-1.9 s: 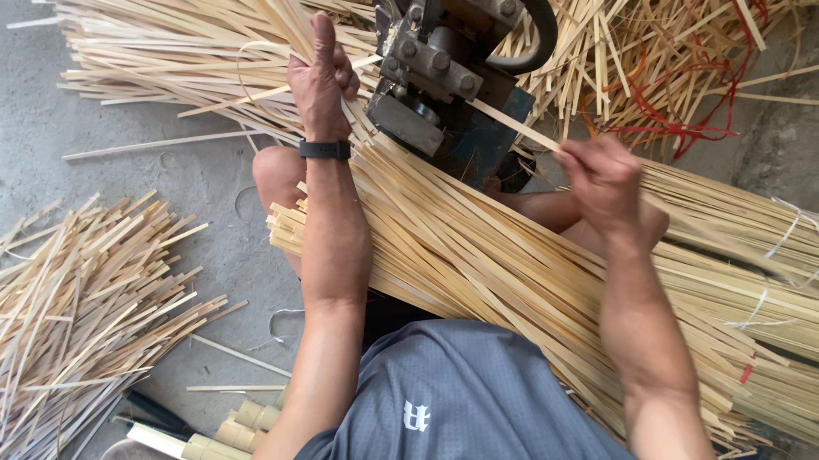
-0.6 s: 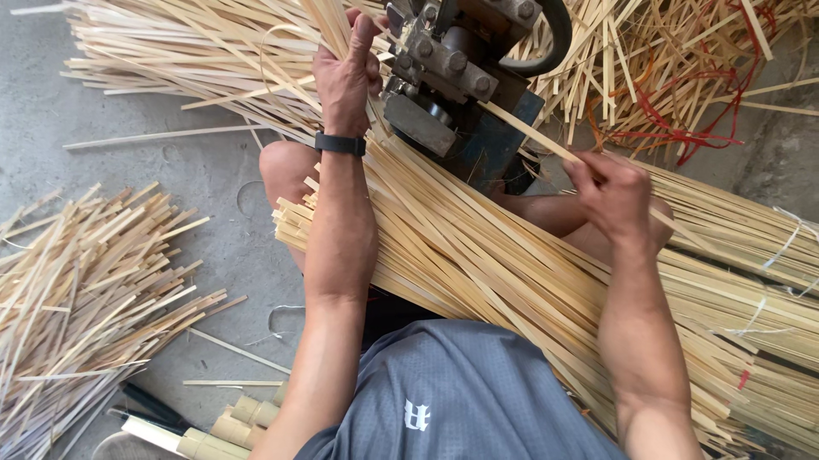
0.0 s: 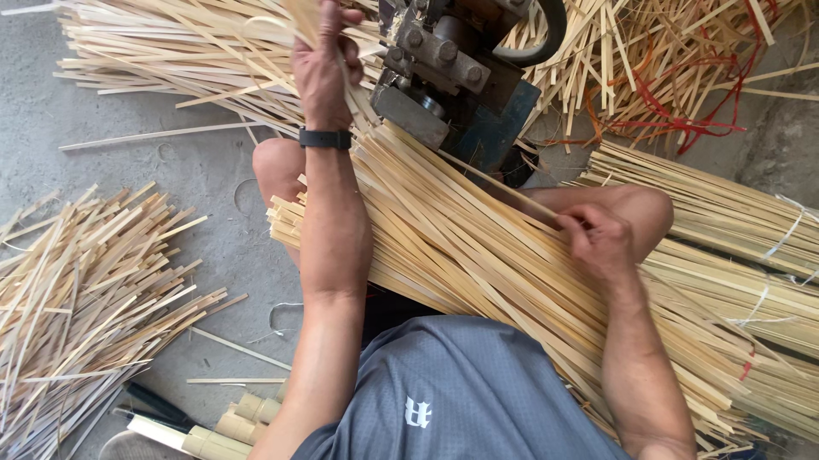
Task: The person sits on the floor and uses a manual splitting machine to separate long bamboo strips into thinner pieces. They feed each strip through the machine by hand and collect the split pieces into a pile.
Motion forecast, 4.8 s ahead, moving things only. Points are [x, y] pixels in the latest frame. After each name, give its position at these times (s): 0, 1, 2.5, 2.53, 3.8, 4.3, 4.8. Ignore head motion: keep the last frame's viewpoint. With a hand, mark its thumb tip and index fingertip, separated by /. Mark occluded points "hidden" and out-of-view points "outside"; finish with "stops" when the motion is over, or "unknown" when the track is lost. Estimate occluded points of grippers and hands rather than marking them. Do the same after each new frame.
long bamboo strip: [563, 221] [508, 112] hidden hidden hidden hidden hidden
long bamboo strip: hidden hidden hidden hidden hidden [653, 193] [575, 164]
left hand: [323, 11]/[341, 19] [326, 18]/[330, 14] [341, 16]/[344, 7] [341, 17]/[344, 7] [341, 18]/[343, 7] [343, 17]/[344, 6] [354, 16]/[362, 16]
right hand: [561, 217]/[561, 217] [521, 226]/[525, 212] [543, 220]/[545, 209] [546, 221]/[547, 212] [529, 231]/[533, 226] [657, 203]/[661, 206] [579, 167]/[581, 162]

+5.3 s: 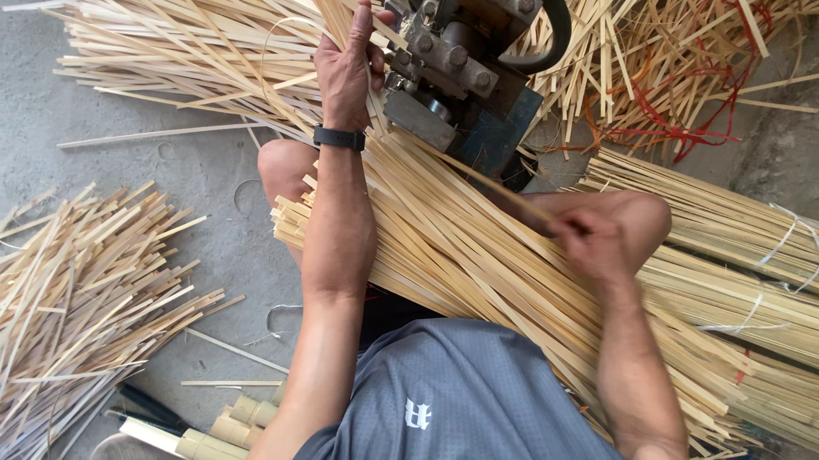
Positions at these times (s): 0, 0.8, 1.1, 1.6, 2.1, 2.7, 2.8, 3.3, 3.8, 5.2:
thick bunch of split bamboo strips: [333, 20] [298, 20] [307, 18] [309, 19] [312, 21] [321, 16] [319, 17] [318, 19] [318, 19] [326, 24]
long bamboo strip: [563, 224] [566, 158] [506, 107] hidden hidden hidden hidden hidden hidden hidden
long bamboo strip: hidden hidden hidden hidden [560, 222] [568, 156] [573, 160] hidden hidden hidden
long bamboo strip: hidden hidden hidden hidden hidden hidden hidden [601, 210] [576, 155] hidden
left hand: [357, 14]/[378, 22] [319, 14]/[335, 30] [331, 13]/[342, 35] [334, 13]/[344, 18] [338, 12]/[347, 12] [355, 18]/[358, 9] [353, 18]/[355, 11] [351, 19]/[354, 10] [355, 19]/[352, 10] [360, 19]/[359, 10]
right hand: [553, 225]/[555, 221] [578, 177]/[591, 162] [547, 229]/[555, 212] [522, 242]/[526, 232] [561, 225]/[566, 223] [558, 167]/[566, 169] [541, 187]/[552, 180] [606, 205]/[607, 207] [528, 173]/[540, 152] [501, 226]/[503, 213]

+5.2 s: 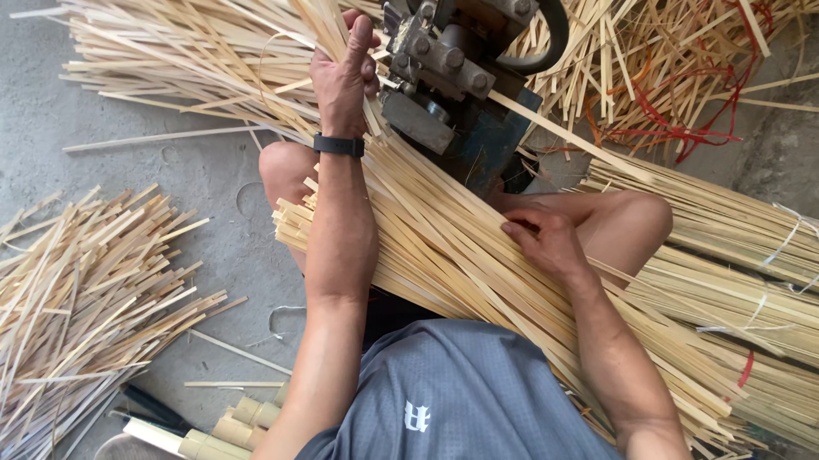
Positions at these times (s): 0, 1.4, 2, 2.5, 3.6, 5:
thick bunch of split bamboo strips: [325, 28] [331, 24] [318, 18] [286, 17] [247, 15] [214, 4]
long bamboo strip: hidden hidden [591, 219] [567, 157] hidden hidden
left hand: [359, 22]/[358, 13] [362, 25]/[368, 24] [341, 14]/[349, 11] [314, 13]/[326, 20] [274, 20]/[288, 1] [246, 14]/[265, 12]
right hand: [502, 226]/[505, 213] [574, 157]/[572, 160] [585, 220]/[587, 215] [566, 154]/[566, 151] [624, 209]/[618, 219] [642, 195]/[641, 196]

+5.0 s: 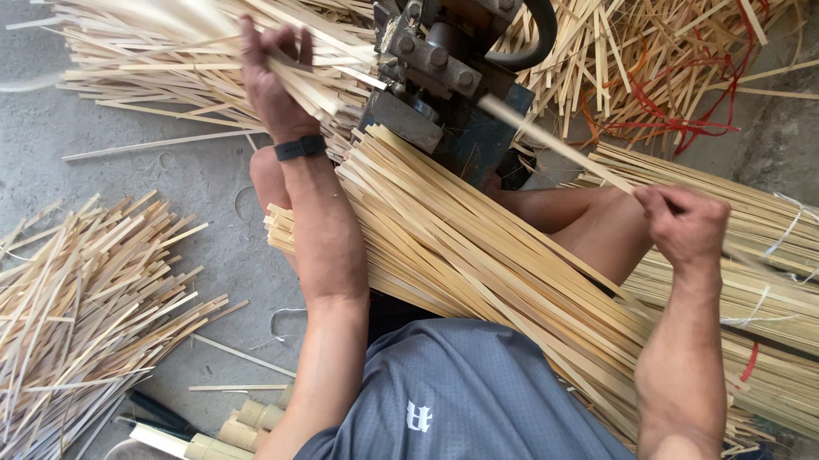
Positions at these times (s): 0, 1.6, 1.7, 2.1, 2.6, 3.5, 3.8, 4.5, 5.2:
large bundle of bamboo strips: [496, 268] [496, 268] [496, 268] [496, 268] [496, 268] [505, 268] [522, 249] [541, 249] [541, 249]
thick bunch of split bamboo strips: [205, 19] hidden hidden [671, 24] hidden hidden hidden hidden hidden
long bamboo strip: hidden hidden hidden hidden hidden hidden hidden [608, 201] [522, 160]
right hand: [638, 188]/[637, 189] [546, 145]/[535, 130] [553, 135]/[538, 112] outside unknown

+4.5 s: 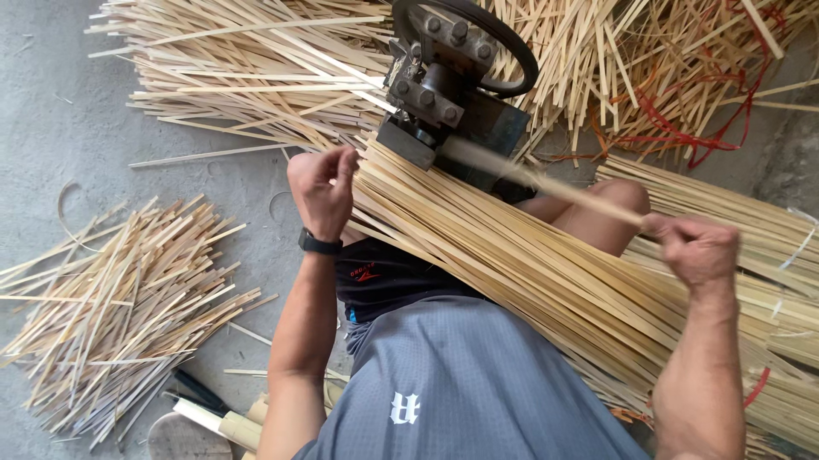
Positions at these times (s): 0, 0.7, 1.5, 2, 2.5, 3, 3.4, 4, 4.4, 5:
long bamboo strip: [627, 216] [538, 172] hidden hidden hidden hidden hidden hidden hidden hidden
long bamboo strip: hidden hidden [604, 222] [653, 202] [577, 184] [564, 179] [479, 132] hidden hidden hidden
long bamboo strip: hidden hidden hidden hidden hidden hidden hidden [590, 183] [549, 163] hidden
small bunch of split bamboo strips: hidden [319, 29] [282, 30] [287, 38] [295, 36] [312, 42] [306, 44] [309, 41] [305, 51] [314, 36]
left hand: [356, 152]/[353, 150] [372, 51]/[378, 48] [291, 42]/[308, 30] [300, 67]/[327, 69] [325, 63]/[342, 69] [334, 63]/[349, 69] [333, 64]/[347, 72] [337, 66]/[351, 72] [343, 65]/[350, 73] [329, 44]/[337, 48]
right hand: [649, 216]/[652, 220] [565, 186]/[568, 184] [610, 218]/[614, 218] [676, 203]/[675, 209] [581, 180]/[590, 183] [543, 179]/[554, 175] [536, 218]/[539, 215] [574, 172]/[582, 175] [550, 162]/[554, 166] [562, 209]/[561, 203]

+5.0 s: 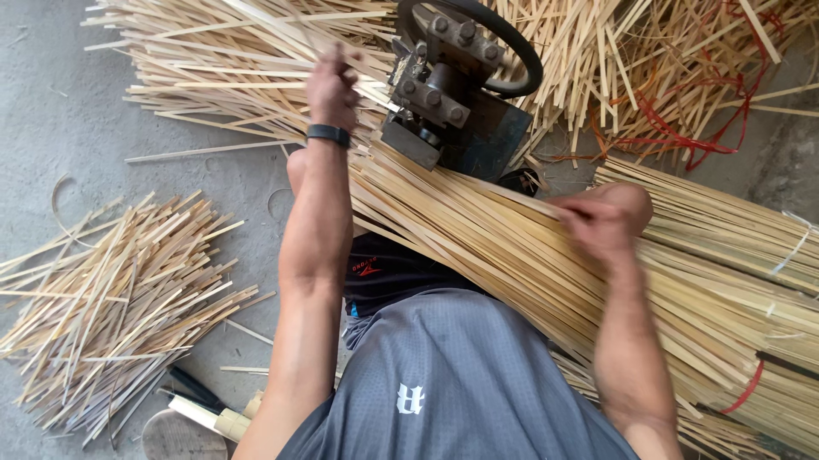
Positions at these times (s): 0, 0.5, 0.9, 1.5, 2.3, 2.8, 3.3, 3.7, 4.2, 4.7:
long bamboo strip: [576, 217] [585, 185] [564, 169] [534, 165] hidden hidden hidden hidden hidden hidden
small bunch of split bamboo strips: [314, 36] [290, 32] [303, 31] [312, 42] [222, 29] [129, 41] [37, 107] outside [198, 217] [269, 163]
thin split bamboo strip: hidden hidden hidden hidden hidden hidden hidden outside [163, 184] [262, 36]
left hand: [329, 44]/[336, 48] [295, 62]/[318, 63] [326, 61]/[343, 68] [349, 59]/[353, 69] [254, 62]/[289, 66] [212, 165]/[252, 179] [90, 153]/[74, 123] [17, 257]/[14, 228] [168, 256]/[139, 231] [177, 269]/[161, 249]
right hand: [562, 211]/[561, 205] [550, 158]/[560, 164] [532, 145]/[538, 148] [562, 187]/[575, 189] [466, 125]/[463, 107] outside outside outside outside outside

